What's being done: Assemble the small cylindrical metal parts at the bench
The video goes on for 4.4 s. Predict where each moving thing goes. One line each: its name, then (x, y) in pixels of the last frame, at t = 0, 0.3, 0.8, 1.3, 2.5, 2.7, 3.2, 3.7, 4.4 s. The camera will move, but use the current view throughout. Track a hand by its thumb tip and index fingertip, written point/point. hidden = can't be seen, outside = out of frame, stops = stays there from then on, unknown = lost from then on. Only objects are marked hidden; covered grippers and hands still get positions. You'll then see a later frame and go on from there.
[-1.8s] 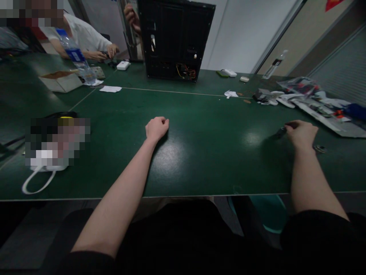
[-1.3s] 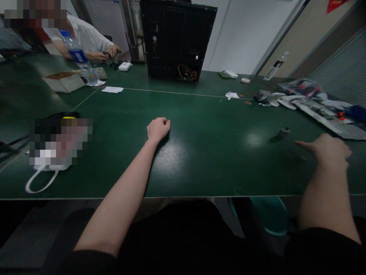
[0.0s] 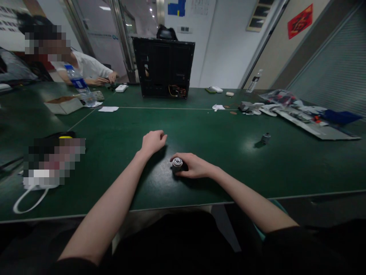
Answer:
small metal cylinder: (177, 165) (175, 163) (177, 161) (177, 159) (174, 156) stops
left hand: (167, 136)/(164, 141) (180, 144)/(176, 147) (182, 142)/(178, 148) (176, 159)/(170, 165) (175, 152)/(172, 158) (176, 154)/(173, 158) (177, 154)/(173, 159) (175, 150)/(172, 155) (175, 150)/(175, 155)
right hand: (178, 176)/(171, 162) (174, 174)/(173, 163) (172, 171)/(172, 160) (171, 167)/(176, 162) (174, 161)/(175, 154) (172, 161)/(175, 153) (173, 162)/(175, 154) (173, 166)/(172, 149) (176, 164)/(171, 146)

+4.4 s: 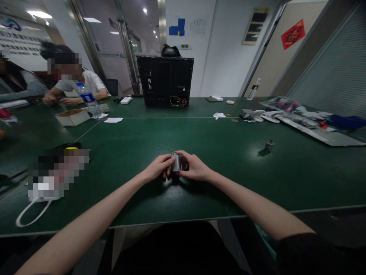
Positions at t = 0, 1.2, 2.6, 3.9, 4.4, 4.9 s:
left hand: (177, 159)/(177, 164) (179, 164)/(177, 164) (178, 162)/(177, 161) (174, 153)/(172, 173) (172, 151)/(173, 170) (179, 162)/(176, 164)
right hand: (178, 174)/(173, 156) (176, 175)/(174, 155) (178, 174)/(174, 156) (176, 168)/(174, 163) (177, 166)/(174, 161) (177, 173)/(174, 152)

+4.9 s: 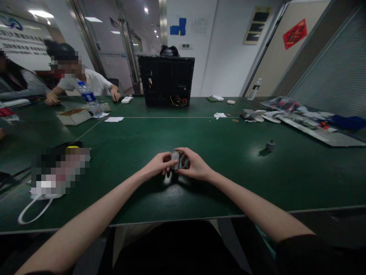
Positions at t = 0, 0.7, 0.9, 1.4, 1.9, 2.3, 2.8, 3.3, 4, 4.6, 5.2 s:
left hand: (179, 161)/(176, 163) (176, 158)/(176, 166) (179, 161)/(178, 167) (179, 158)/(176, 163) (176, 155)/(174, 168) (176, 154)/(175, 168) (179, 164)/(178, 160) (179, 163)/(180, 160) (178, 166)/(177, 160) (179, 170)/(177, 164) (175, 166)/(174, 161)
right hand: (177, 172)/(175, 151) (177, 175)/(173, 155) (177, 176)/(172, 154) (177, 173)/(174, 152) (177, 174)/(174, 156) (177, 173)/(174, 155) (179, 171)/(174, 153) (179, 172)/(173, 153) (181, 166)/(174, 156) (181, 157)/(179, 156) (183, 167)/(179, 167)

